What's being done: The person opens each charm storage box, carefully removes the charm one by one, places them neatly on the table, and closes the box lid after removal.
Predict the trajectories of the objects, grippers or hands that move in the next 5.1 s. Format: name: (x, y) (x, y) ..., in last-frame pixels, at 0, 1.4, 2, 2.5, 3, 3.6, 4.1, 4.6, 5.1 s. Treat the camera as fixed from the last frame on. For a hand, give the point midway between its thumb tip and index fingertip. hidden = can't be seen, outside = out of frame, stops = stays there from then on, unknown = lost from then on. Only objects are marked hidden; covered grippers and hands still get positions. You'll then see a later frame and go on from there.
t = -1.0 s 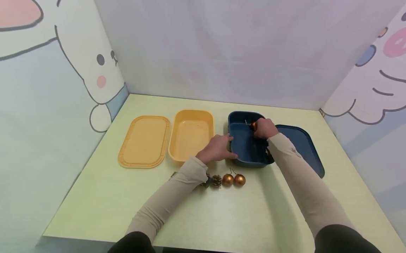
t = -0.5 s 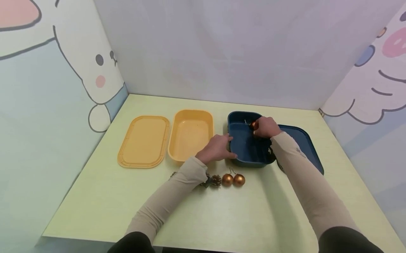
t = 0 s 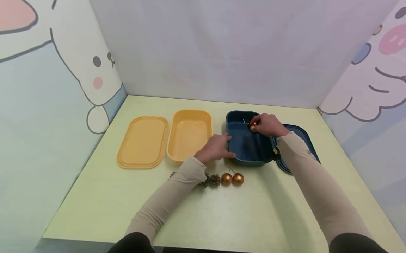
gold ball ornament: (253, 128) (261, 153) (253, 173) (249, 177) stops
right hand: (253, 127) (263, 157) (256, 176) (252, 180) (250, 181) (250, 181) (253, 180) (258, 176) (259, 167)

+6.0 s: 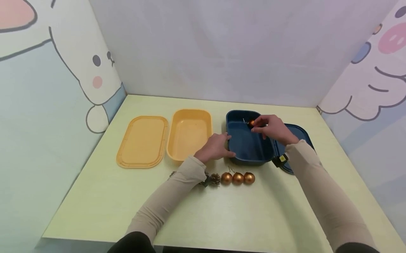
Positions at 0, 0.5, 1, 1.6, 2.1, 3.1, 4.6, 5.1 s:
copper-orange ball ornament: (252, 124) hidden hidden (250, 126) (250, 125) (249, 123) (261, 134) (265, 148)
right hand: (254, 129) (251, 120) (253, 120) (253, 126) (252, 127) (248, 122) (262, 135) (267, 151)

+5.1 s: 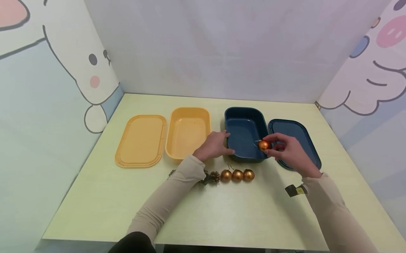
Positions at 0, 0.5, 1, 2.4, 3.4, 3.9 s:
copper-orange ball ornament: (264, 145) (265, 162) (262, 172) (259, 172) (259, 173) hidden
left hand: (233, 144) (234, 143) (233, 143) (234, 143) (216, 131) (148, 133)
right hand: (265, 148) (266, 165) (264, 175) (262, 176) (264, 170) (224, 162)

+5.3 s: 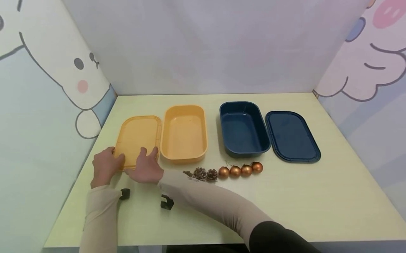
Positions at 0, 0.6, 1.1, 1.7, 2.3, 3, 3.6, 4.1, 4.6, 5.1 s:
yellow box lid: (138, 142) (136, 144) (130, 138) (127, 129) (140, 127) (152, 122) (152, 123) (155, 126) stops
left hand: (114, 155) (110, 155) (104, 152) (100, 144) (113, 139) (123, 134) (122, 136) (124, 137) (123, 138) (114, 131)
right hand: (132, 162) (134, 157) (129, 150) (144, 141) (160, 134) (173, 130) (175, 133) (180, 133) (183, 133) (183, 129)

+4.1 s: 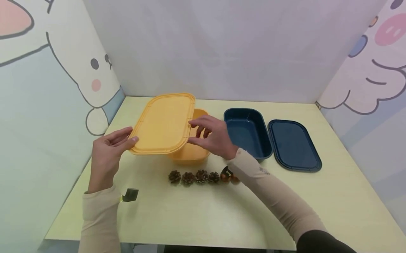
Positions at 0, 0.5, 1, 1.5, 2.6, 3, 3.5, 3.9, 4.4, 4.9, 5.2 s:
yellow box lid: (163, 124) (164, 124) (163, 126) (161, 115) (183, 120) (187, 125) (188, 130) (187, 133) stops
left hand: (133, 134) (132, 134) (126, 127) (126, 117) (163, 118) (165, 118) (168, 124) (169, 127) (170, 127) (171, 129) (170, 131)
right hand: (186, 132) (189, 132) (190, 129) (193, 116) (206, 101) (204, 113) (203, 123) (203, 125) stops

